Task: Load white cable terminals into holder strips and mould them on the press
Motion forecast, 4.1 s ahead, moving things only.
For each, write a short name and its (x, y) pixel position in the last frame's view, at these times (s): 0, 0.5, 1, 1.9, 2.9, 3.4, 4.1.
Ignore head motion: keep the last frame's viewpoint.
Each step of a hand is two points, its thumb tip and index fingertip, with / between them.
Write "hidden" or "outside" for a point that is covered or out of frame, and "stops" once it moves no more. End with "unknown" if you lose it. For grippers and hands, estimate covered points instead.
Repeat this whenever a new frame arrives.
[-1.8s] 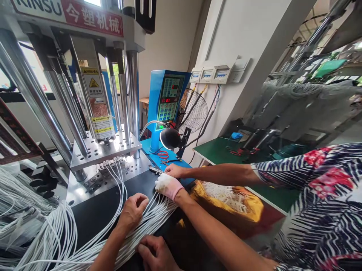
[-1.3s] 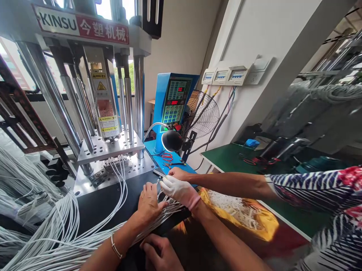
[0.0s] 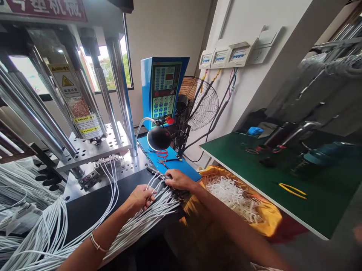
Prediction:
metal holder strip: (158, 174) (160, 172) (159, 179) (140, 200) (142, 189) stops
small bunch of white cables: (154, 184) (159, 182) (157, 218) outside (139, 238) (141, 240) (134, 238)
left hand: (155, 189)/(156, 193) (160, 183)/(158, 188) (160, 227)/(163, 236) (150, 221)/(152, 233) (145, 198)/(146, 208) (147, 199)/(146, 211) (130, 194)/(134, 198)
right hand: (168, 181)/(168, 181) (169, 182)/(171, 180) (164, 193)/(156, 192) (144, 215)/(136, 209) (146, 194)/(147, 203) (146, 195)/(147, 203) (144, 196)/(141, 198)

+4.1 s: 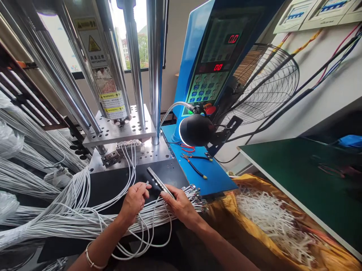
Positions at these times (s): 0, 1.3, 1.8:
small bunch of white cables: (146, 227) (150, 226) (153, 225)
left hand: (147, 183)/(150, 187) (147, 180)/(149, 180) (156, 184)/(158, 191)
right hand: (162, 191)/(157, 189) (166, 191)/(159, 182) (167, 193)/(158, 185)

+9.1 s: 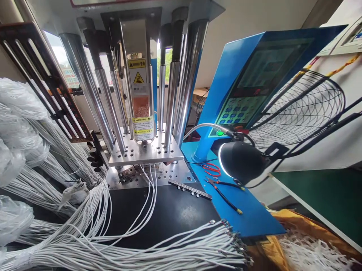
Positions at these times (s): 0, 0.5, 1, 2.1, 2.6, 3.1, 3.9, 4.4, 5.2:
metal holder strip: (190, 190) (190, 190) (190, 190) (190, 190) (190, 190) (190, 190) (182, 205) (166, 218) (166, 218)
small bunch of white cables: hidden hidden hidden (198, 252) outside outside outside outside outside

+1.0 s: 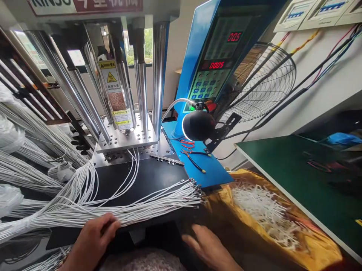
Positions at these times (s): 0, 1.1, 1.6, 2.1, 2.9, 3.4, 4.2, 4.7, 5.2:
metal holder strip: (167, 160) (167, 160) (167, 160) (167, 160) (157, 169) (144, 180) stops
small bunch of white cables: hidden (163, 195) (156, 210) (134, 248) (136, 232) (136, 237) (137, 230) (138, 223) (139, 226)
left hand: (120, 222)/(116, 232) (165, 202)/(161, 215) (160, 208)/(160, 220) (153, 198)/(154, 211) (146, 189)/(149, 193) (149, 191)/(151, 199) (148, 188)/(147, 198) stops
right hand: (182, 236)/(182, 232) (173, 181)/(162, 181) (162, 184)/(152, 189) (147, 201)/(141, 197) (162, 180)/(162, 181) (150, 180)/(153, 190) (150, 183)/(154, 191) stops

